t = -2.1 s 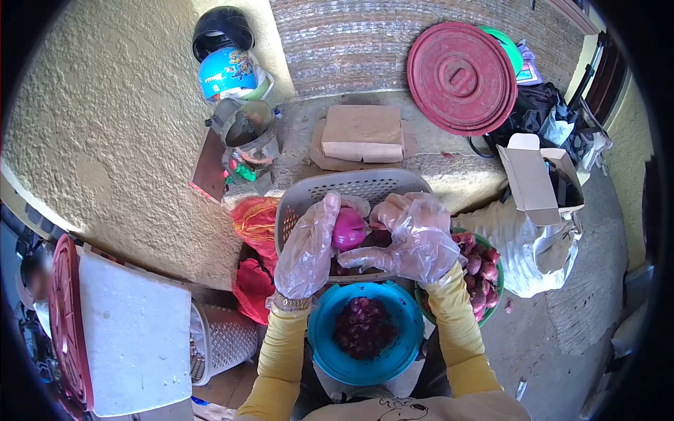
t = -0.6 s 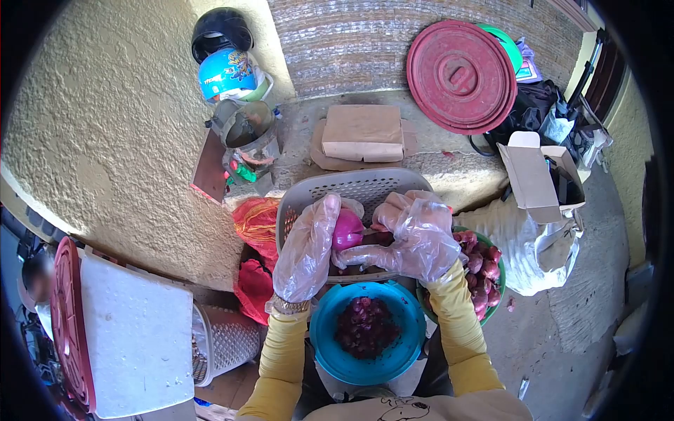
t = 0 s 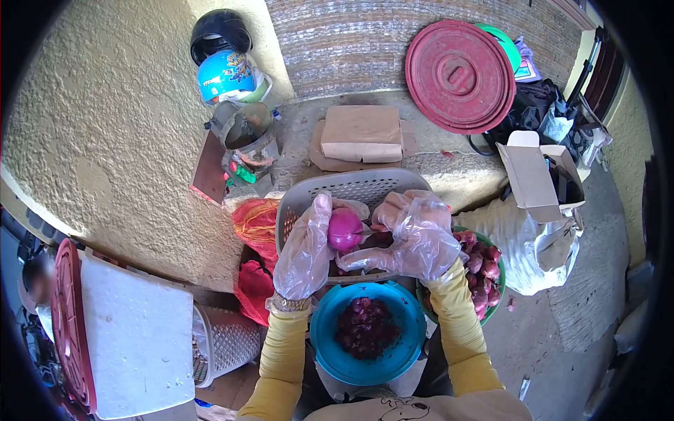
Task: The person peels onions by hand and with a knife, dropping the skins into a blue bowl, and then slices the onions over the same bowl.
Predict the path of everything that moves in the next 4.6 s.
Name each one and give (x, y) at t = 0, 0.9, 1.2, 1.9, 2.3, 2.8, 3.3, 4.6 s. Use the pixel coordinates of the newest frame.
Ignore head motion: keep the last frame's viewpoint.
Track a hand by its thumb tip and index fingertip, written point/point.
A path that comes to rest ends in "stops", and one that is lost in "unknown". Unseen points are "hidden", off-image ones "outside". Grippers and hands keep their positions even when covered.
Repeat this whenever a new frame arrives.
peeled shiny red onion: (344, 228) (346, 225) (345, 223) (335, 212) (346, 218) (348, 224) (343, 222) (339, 219)
left hand: (313, 194)/(354, 205) (321, 199)/(349, 200) (335, 212)/(341, 192) (311, 191)/(337, 190) (333, 218)/(328, 195) (339, 224)/(353, 207) (329, 208)/(339, 195) (329, 207)/(339, 194)
right hand: (352, 263)/(387, 227) (353, 257)/(386, 223) (354, 256)/(373, 217) (355, 257)/(392, 222) (353, 249)/(388, 214) (353, 250)/(386, 219) (355, 250)/(385, 229) (353, 252)/(381, 231)

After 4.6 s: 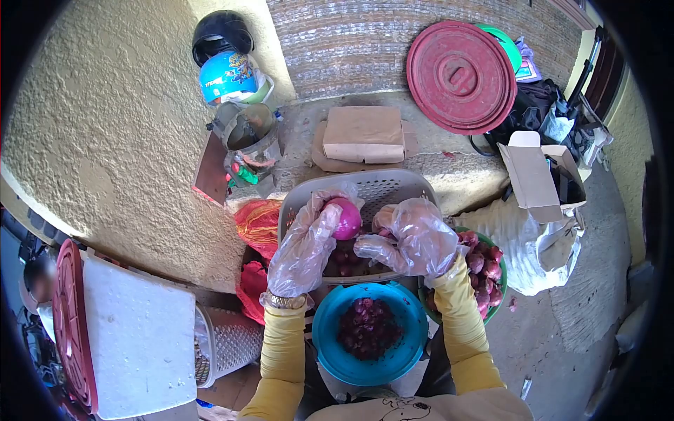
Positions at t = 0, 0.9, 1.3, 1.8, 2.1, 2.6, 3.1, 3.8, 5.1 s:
peeled shiny red onion: (342, 219) (334, 206) (332, 215) (327, 215) (337, 214) (335, 215) (326, 215) (338, 205) (346, 211)
small knife with pink-red handle: hidden (410, 190) (403, 196) (402, 196) (386, 202) (383, 203) (381, 206) (389, 198) (396, 290)
left hand: (332, 207)/(341, 194) (340, 207)/(337, 185) (317, 202)/(326, 192) (290, 197)/(327, 194) (336, 203)/(331, 196) (296, 195)/(331, 193) (275, 200)/(323, 189) (321, 205)/(329, 178) (329, 211)/(338, 191)
right hand: (356, 252)/(384, 231) (388, 190)/(384, 200) (377, 200)/(380, 203) (374, 202)/(381, 204) (362, 210)/(371, 205) (360, 209)/(361, 210) (356, 211)/(357, 205) (368, 202)/(367, 211) (391, 290)/(399, 288)

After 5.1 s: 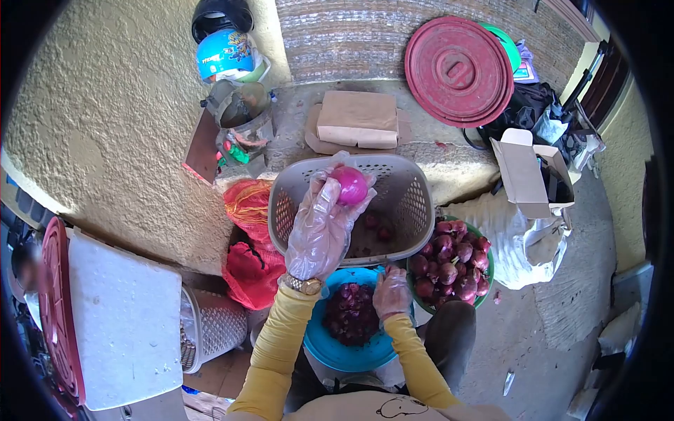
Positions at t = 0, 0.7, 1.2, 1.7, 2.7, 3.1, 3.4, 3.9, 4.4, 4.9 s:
peeled shiny red onion: (348, 186) (333, 182) (355, 197) (358, 201) (356, 199) (356, 199) (353, 199) (340, 191) (346, 205) (334, 212)
small knife with pink-red handle: (385, 274) (388, 246) (390, 200) (386, 208) (389, 210) (388, 213) (388, 216) (395, 243) (399, 258) (401, 269)
left hand: (330, 185)/(339, 166) (318, 187)/(322, 154) (348, 208)/(349, 171) (349, 205)/(352, 177) (343, 201)/(347, 176) (346, 201)/(346, 176) (342, 199)/(343, 176) (326, 187)/(331, 167) (321, 199)/(344, 181) (309, 205)/(333, 194)
right hand: (381, 274)/(388, 273) (403, 239)/(403, 226) (362, 231)/(397, 200) (361, 235)/(400, 209) (363, 231)/(404, 212) (361, 234)/(404, 215) (359, 238)/(402, 220) (377, 242)/(391, 232) (362, 310)/(378, 304) (399, 274)/(403, 266)

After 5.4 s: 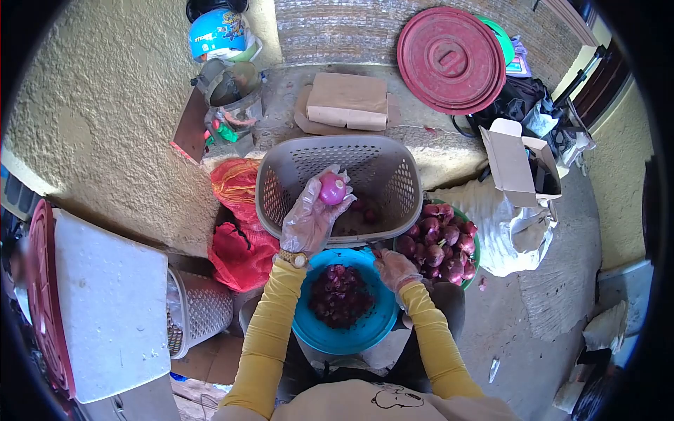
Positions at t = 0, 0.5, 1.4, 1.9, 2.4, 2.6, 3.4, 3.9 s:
peeled shiny red onion: (331, 189) (328, 188) (331, 191) (336, 193) (340, 194) stops
left hand: (311, 182)/(332, 170) (305, 181)/(326, 169) (311, 182)/(333, 171) (318, 183)/(340, 174) (322, 183)/(344, 176) (323, 183)/(346, 178) stops
right hand: (376, 262)/(381, 256) (367, 260)/(374, 255) (363, 256)/(371, 255) (364, 252)/(373, 251) (362, 257)/(370, 254) (363, 255)/(372, 253) (344, 275)/(346, 271) (346, 288)/(352, 292)

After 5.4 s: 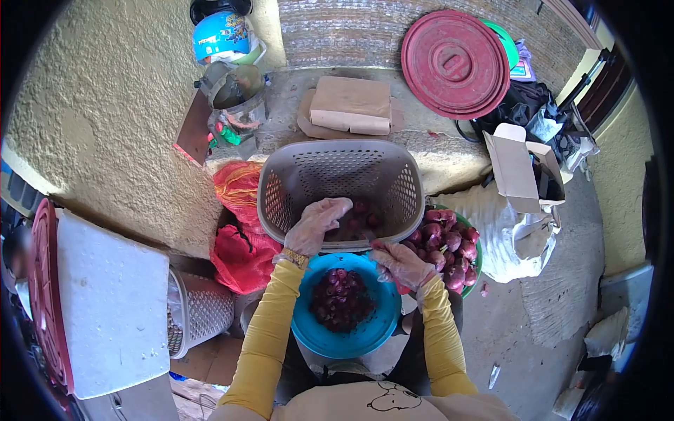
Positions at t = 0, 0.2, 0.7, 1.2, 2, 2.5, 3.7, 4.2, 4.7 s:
small knife with pink-red handle: (385, 258) (384, 259) (391, 257) (432, 241) (472, 224) (388, 232) (384, 241) (373, 251) (365, 287)
unpeeled dark red onion: hidden hidden hidden hidden hidden (367, 207) (370, 210) (352, 220) (329, 238)
left hand: (343, 206)/(347, 205) (351, 223)/(357, 223) (345, 263)/(354, 245) (355, 276)/(356, 271) (360, 293)/(347, 283) (359, 238)/(352, 196) (342, 281)/(349, 261) (362, 238)/(352, 201) (343, 255)/(323, 219)
right hand: (372, 254)/(368, 253) (370, 251)/(365, 253) (381, 253)/(379, 249) (449, 235)/(459, 225) (456, 229)/(461, 227) (383, 193)/(369, 200) (386, 189)/(363, 198) (372, 195)/(357, 216) (367, 287)/(359, 273)

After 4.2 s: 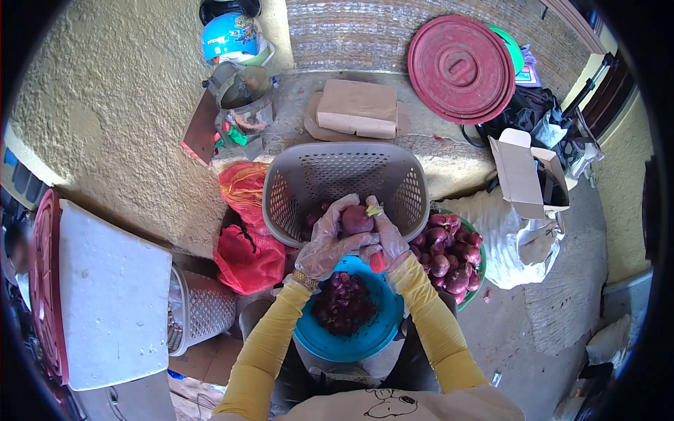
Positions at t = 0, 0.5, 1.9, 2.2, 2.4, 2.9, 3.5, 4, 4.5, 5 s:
small knife with pink-red handle: (377, 253) (369, 288) (367, 326) (364, 324) (361, 322) (358, 322) (380, 317) (376, 278) (365, 285) (358, 284)
unpeeled dark red onion: (357, 220) (333, 238) (340, 312) (338, 311) (336, 310) (334, 307) (322, 303) (317, 280) (326, 281) (335, 284)
left hand: (366, 239)/(357, 202) (347, 256)/(328, 218) (350, 324)/(330, 294) (347, 322)/(327, 292) (347, 321)/(327, 292) (345, 318)/(323, 288) (308, 295)/(323, 283) (300, 262)/(318, 261) (311, 265)/(331, 267) (321, 266)/(340, 271)
right hand: (377, 196)/(362, 217) (370, 288)/(362, 274) (368, 348)/(379, 324) (366, 343)/(375, 320) (364, 342)/(372, 320) (361, 344)/(369, 319) (382, 317)/(374, 305) (374, 280)/(363, 272) (347, 299)/(362, 288) (338, 306)/(365, 284)

